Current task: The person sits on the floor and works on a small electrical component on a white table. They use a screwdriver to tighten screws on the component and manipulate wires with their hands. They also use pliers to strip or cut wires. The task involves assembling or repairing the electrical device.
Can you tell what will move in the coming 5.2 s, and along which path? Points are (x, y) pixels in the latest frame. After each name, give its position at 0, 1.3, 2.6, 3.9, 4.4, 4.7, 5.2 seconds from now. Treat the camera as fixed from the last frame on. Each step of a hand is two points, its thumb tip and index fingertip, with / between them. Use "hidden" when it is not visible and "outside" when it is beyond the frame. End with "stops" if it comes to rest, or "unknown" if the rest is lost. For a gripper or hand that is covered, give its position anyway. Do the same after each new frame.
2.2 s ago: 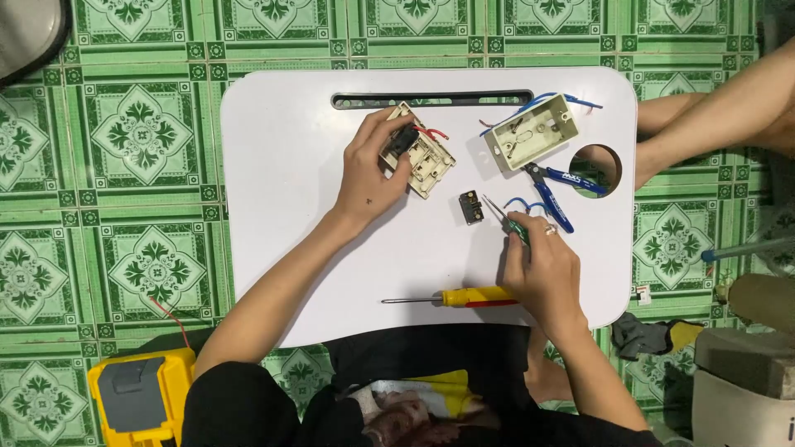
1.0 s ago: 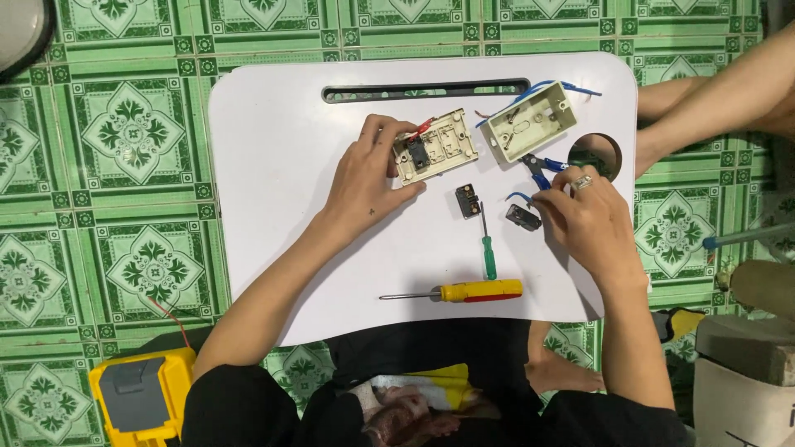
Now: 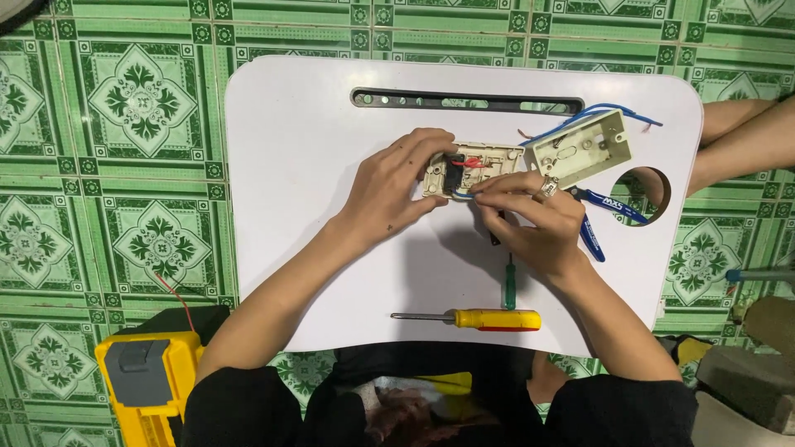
cream switch plate with red wire: (473, 170) (474, 191) (474, 205) (476, 199) (476, 207) (473, 204) (469, 199)
small green screwdriver: (509, 278) (503, 276) (483, 216) (460, 211) (460, 212) (469, 213) (475, 209)
short blue wire: (463, 196) (474, 192) (458, 208) (456, 207) (456, 212) (458, 209) (464, 207)
left hand: (442, 196)/(458, 145) (448, 192)/(455, 191) (443, 192)/(447, 191) (445, 198)/(450, 197) (444, 199)/(450, 202) stops
right hand: (481, 194)/(477, 202) (498, 297)/(518, 295) (476, 229)/(480, 217) (481, 228)/(481, 223) (477, 225)/(477, 223) (474, 224)/(473, 220) (479, 221)/(483, 226)

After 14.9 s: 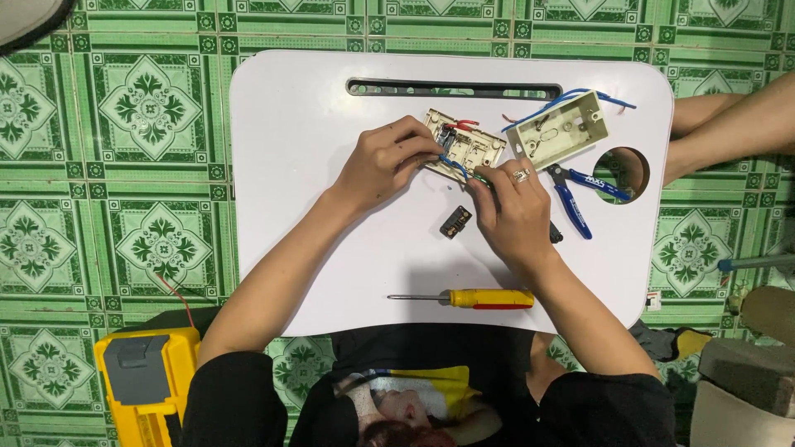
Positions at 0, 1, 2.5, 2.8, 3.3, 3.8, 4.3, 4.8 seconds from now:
cream switch plate with red wire: (463, 147) (460, 147) (461, 148) (463, 154) (461, 159) (461, 162) (468, 163) (468, 162)
small green screwdriver: (478, 179) (608, 73) (464, 178) (463, 182) (465, 181) (464, 183) (466, 184) (458, 180)
right hand: (468, 174)/(477, 170) (592, 88)/(614, 59) (467, 181)/(463, 172) (461, 183)/(464, 175) (464, 182)/(467, 173) (461, 184)/(464, 176) (465, 183)/(470, 175) (458, 186)/(461, 175)

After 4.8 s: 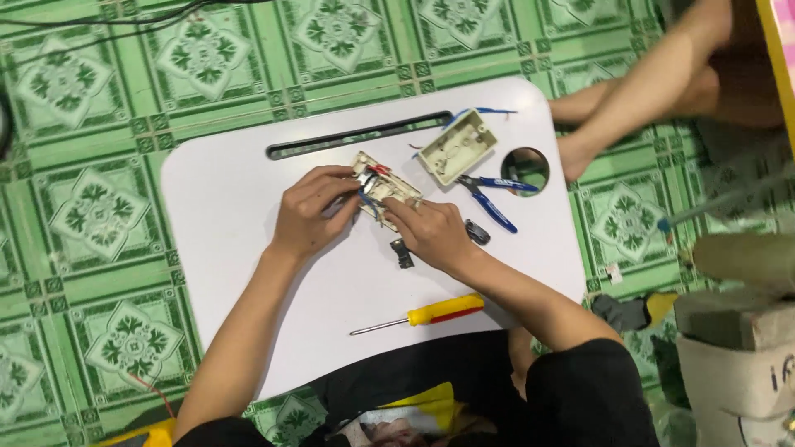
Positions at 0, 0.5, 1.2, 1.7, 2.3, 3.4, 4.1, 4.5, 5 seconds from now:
cream switch plate with red wire: (384, 190) (378, 188) (375, 178) (372, 179) (371, 180) (370, 191) (371, 186) (363, 186) (367, 192)
small green screwdriver: (385, 207) (385, 207) (391, 201) (398, 205) (392, 206) (429, 257) stops
yellow and red screwdriver: (427, 314) (427, 314) (427, 314) (427, 314) (427, 314) (427, 314) (410, 310) (459, 314) (429, 281)
left hand: (360, 191)/(360, 184) (357, 194)/(356, 188) (357, 190)/(355, 187) (356, 191)/(355, 188) (357, 195)/(353, 187) (359, 204)/(357, 193) (356, 209)/(357, 190) (355, 203)/(353, 189) (362, 217)/(359, 191)
right hand: (387, 212)/(386, 202) (384, 207)/(386, 200) (384, 205)/(382, 190) (381, 205)/(375, 202) (380, 199)/(378, 201) (441, 260)/(437, 268) (435, 315)/(431, 293) (477, 338)/(490, 306) (422, 299)/(418, 260)

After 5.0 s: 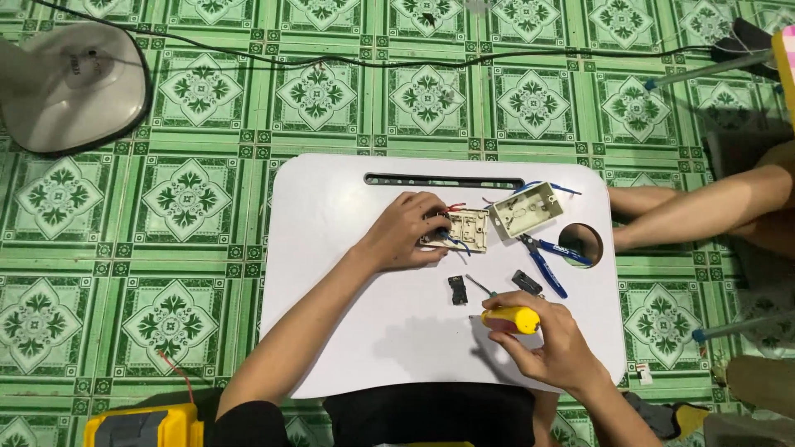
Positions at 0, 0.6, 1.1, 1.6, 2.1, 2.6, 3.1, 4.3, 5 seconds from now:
yellow and red screwdriver: (511, 319) (556, 241) (499, 214) (498, 223) (489, 244) (480, 230) stops
short blue wire: (458, 243) (459, 244) (461, 242) (459, 240) (454, 237) (451, 241) (453, 241) (440, 233) (449, 238)
right hand: (492, 337)/(503, 298) (539, 238)/(560, 215) (480, 221)/(497, 191) (472, 230)/(490, 203) (467, 248)/(480, 220) (460, 236)/(466, 211) (481, 234)/(468, 229) (468, 240)/(451, 228) (465, 239)/(463, 227)

